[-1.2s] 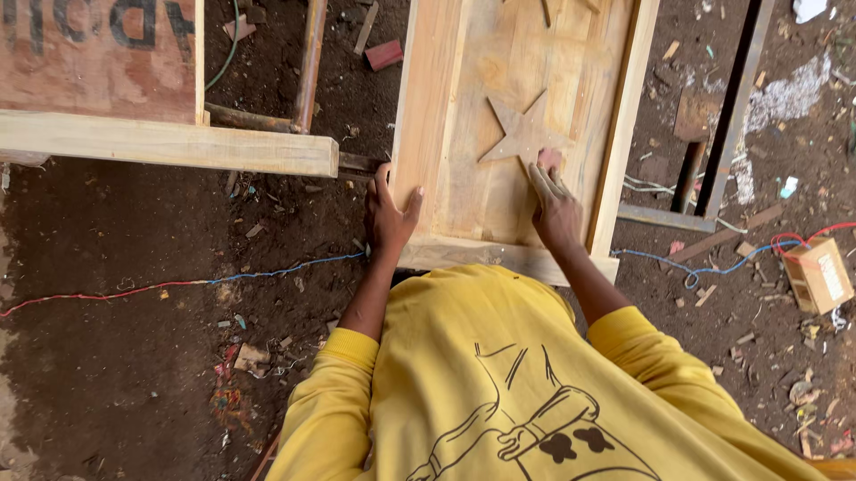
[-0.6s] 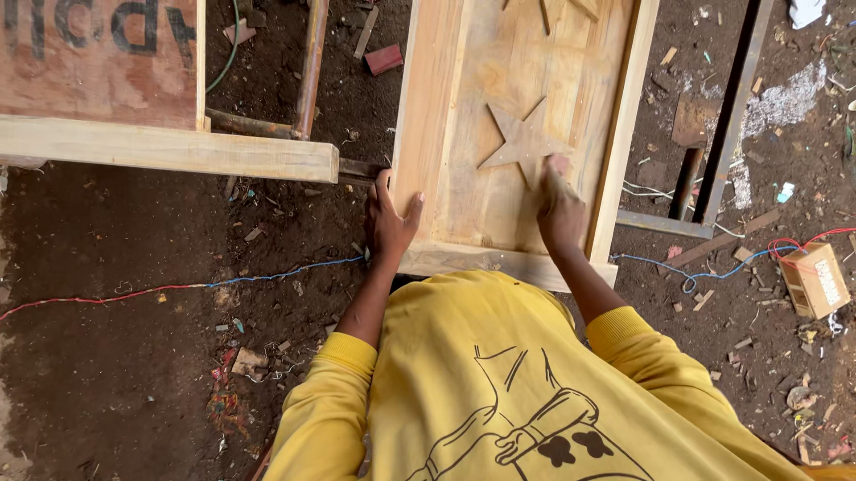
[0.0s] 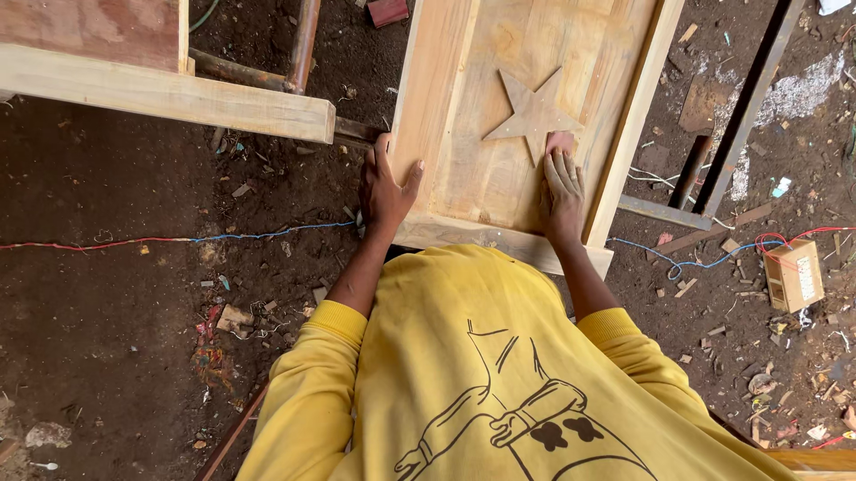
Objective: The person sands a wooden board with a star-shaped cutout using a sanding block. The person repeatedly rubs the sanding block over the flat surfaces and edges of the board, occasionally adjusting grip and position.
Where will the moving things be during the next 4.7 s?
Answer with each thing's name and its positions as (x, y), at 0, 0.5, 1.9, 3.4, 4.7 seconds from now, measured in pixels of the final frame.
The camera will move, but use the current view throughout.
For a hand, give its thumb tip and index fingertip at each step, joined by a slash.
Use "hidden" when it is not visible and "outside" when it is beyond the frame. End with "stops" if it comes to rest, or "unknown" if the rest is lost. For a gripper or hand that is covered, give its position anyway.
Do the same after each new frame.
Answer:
small reddish sanding block: (560, 143) (555, 81) (507, 98) (526, 92) (544, 89)
left hand: (420, 166)/(384, 135) (419, 168)/(383, 139) (422, 151)/(380, 122) (416, 150)/(376, 121) (365, 171)/(349, 147)
right hand: (550, 177)/(551, 151) (524, 120)/(538, 89) (492, 135)/(501, 100) (495, 142)/(516, 107) (503, 142)/(536, 98)

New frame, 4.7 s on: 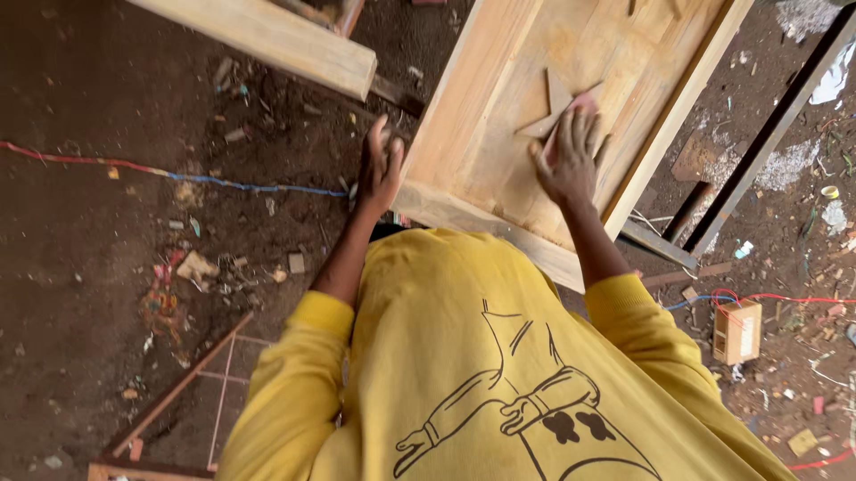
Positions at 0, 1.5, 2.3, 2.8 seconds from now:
small reddish sanding block: (583, 106) (576, 117) (591, 131) (587, 114)
black smartphone: hidden hidden (333, 292) (315, 259)
left hand: (393, 152)/(379, 126) (356, 275)/(345, 284) (351, 314)/(340, 276) (324, 253)/(328, 243)
right hand: (535, 149)/(571, 114) (514, 188)/(564, 126) (555, 165)/(577, 140) (568, 152)/(581, 118)

